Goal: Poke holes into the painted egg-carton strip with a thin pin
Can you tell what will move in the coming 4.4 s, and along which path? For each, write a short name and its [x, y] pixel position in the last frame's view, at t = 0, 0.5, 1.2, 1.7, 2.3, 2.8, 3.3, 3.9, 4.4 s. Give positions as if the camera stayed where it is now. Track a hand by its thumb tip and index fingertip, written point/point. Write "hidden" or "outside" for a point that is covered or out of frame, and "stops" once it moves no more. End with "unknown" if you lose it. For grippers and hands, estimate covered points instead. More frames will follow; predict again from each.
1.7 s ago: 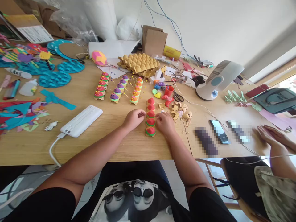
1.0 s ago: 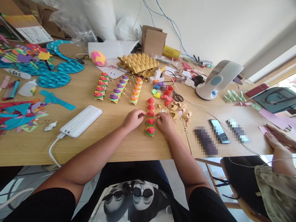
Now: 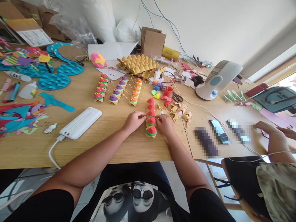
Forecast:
right hand: [156, 118]/[154, 119] [155, 118]/[155, 119] [154, 118]/[154, 120] [161, 114]/[160, 113] [166, 110]/[162, 115] [156, 116]/[154, 119] [157, 115]/[155, 118] [154, 117]/[155, 118] [154, 116]/[156, 117]

